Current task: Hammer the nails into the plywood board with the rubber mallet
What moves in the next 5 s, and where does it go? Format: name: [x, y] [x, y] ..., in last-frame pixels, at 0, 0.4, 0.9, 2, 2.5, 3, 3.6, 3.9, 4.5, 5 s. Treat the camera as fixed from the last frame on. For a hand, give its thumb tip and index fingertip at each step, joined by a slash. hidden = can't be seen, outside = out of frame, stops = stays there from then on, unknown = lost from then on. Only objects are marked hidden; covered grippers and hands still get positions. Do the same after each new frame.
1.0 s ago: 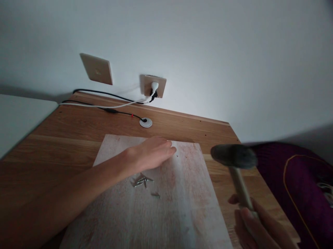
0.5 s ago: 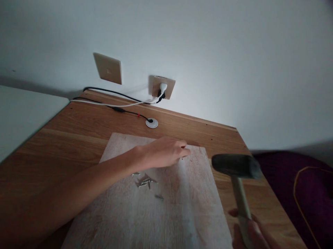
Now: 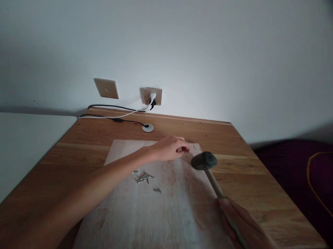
rubber mallet with wooden handle: [210, 176] [212, 177] [210, 175] [210, 168] [210, 171] [212, 167] [207, 170] [209, 168] [208, 171] [206, 169]
left hand: [182, 151]/[186, 155] [184, 153]/[188, 154] [183, 155]/[188, 156] [184, 156]/[193, 147] stops
right hand: [218, 199]/[222, 221] [223, 198]/[223, 223] [217, 197]/[217, 215] [218, 188]/[208, 191] [217, 191]/[212, 198] [219, 188]/[211, 194] [212, 190]/[210, 202] [214, 188]/[207, 194] [214, 190]/[212, 205] [213, 188]/[208, 202]

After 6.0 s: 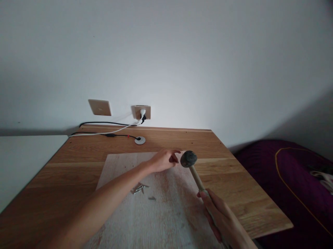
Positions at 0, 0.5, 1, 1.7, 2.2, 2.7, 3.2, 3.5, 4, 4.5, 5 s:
rubber mallet with wooden handle: [195, 173] [193, 172] [199, 176] stops
small steel nail: hidden hidden hidden [128, 184] [152, 170] [169, 159] [170, 158] [170, 159] [170, 161] stops
left hand: [174, 164]/[183, 155] [175, 164]/[183, 155] [177, 165]/[181, 157] [129, 183]/[136, 184] [135, 178]/[142, 181] [168, 161]/[173, 161] [167, 161]/[172, 163] [169, 161]/[176, 159] [171, 165]/[174, 158] stops
right hand: [201, 191]/[201, 208] [199, 189]/[200, 204] [204, 194]/[206, 210] [206, 194]/[208, 218] [206, 195]/[205, 217] [207, 195]/[205, 215] [208, 194]/[208, 216] [207, 195]/[207, 216] [206, 195]/[205, 216] [207, 196]/[205, 215] [204, 194]/[206, 213]

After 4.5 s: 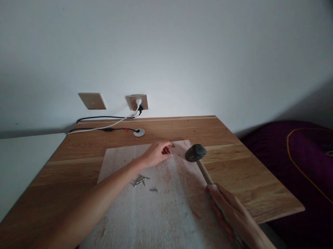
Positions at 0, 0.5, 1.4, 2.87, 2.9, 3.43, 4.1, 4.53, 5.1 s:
rubber mallet with wooden handle: [202, 167] [202, 168] [188, 165] [184, 164] [185, 164] [189, 163] [188, 164] [185, 165] [193, 176]
left hand: [172, 156]/[174, 149] [172, 156]/[174, 150] [170, 156]/[175, 149] [168, 155]/[175, 147] [168, 155]/[175, 147] [169, 155]/[174, 145] [169, 155]/[175, 143] [168, 156]/[175, 144] [161, 161]/[168, 154]
right hand: [210, 185]/[208, 202] [207, 184]/[209, 202] [194, 180]/[193, 190] [190, 179]/[189, 186] [190, 179]/[189, 186] [192, 179]/[192, 185] [191, 181]/[191, 188] [187, 182]/[188, 191] [199, 199]/[200, 197]

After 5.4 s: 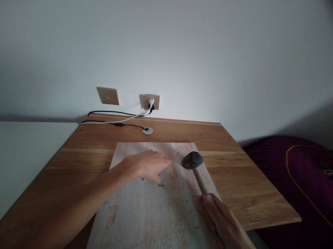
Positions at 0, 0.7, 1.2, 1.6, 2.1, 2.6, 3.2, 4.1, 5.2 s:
small steel nail: hidden [165, 150] [170, 150] [171, 151] [170, 149] [170, 150] [170, 150] [169, 149] [172, 150]
left hand: [156, 178]/[161, 173] [160, 154]/[164, 156] [166, 153]/[171, 155] [167, 153]/[174, 152] [166, 151]/[174, 148] [168, 152]/[172, 154] [168, 154]/[172, 153] [169, 153]/[171, 153] [170, 155]/[174, 151]

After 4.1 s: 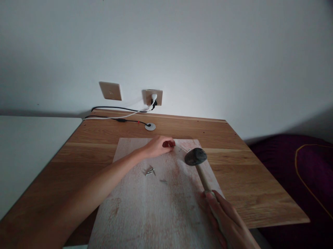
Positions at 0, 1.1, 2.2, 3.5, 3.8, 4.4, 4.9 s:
rubber mallet with wooden handle: [201, 173] [203, 169] [191, 161] [190, 162] [191, 161] [191, 160] [188, 161]
left hand: [171, 149]/[173, 149] [172, 151]/[176, 147] [172, 151]/[177, 146] [172, 152]/[177, 144] stops
right hand: [206, 192]/[202, 194] [207, 193]/[202, 193] [193, 175]/[189, 182] [193, 176]/[190, 181] [194, 175]/[190, 180] [195, 175]/[191, 182] [192, 176]/[190, 183]

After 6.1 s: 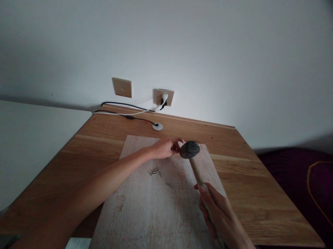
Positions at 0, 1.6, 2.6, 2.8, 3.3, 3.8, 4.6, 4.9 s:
rubber mallet with wooden handle: [195, 167] hidden [198, 180] stops
small steel nail: [169, 184] [169, 184] [172, 144] stops
left hand: [177, 153]/[185, 146] [180, 157]/[183, 152] [170, 147]/[174, 151] [168, 147]/[172, 151] [169, 149]/[170, 152] [167, 152]/[171, 153] [171, 152]/[172, 152] [170, 153]/[174, 149]

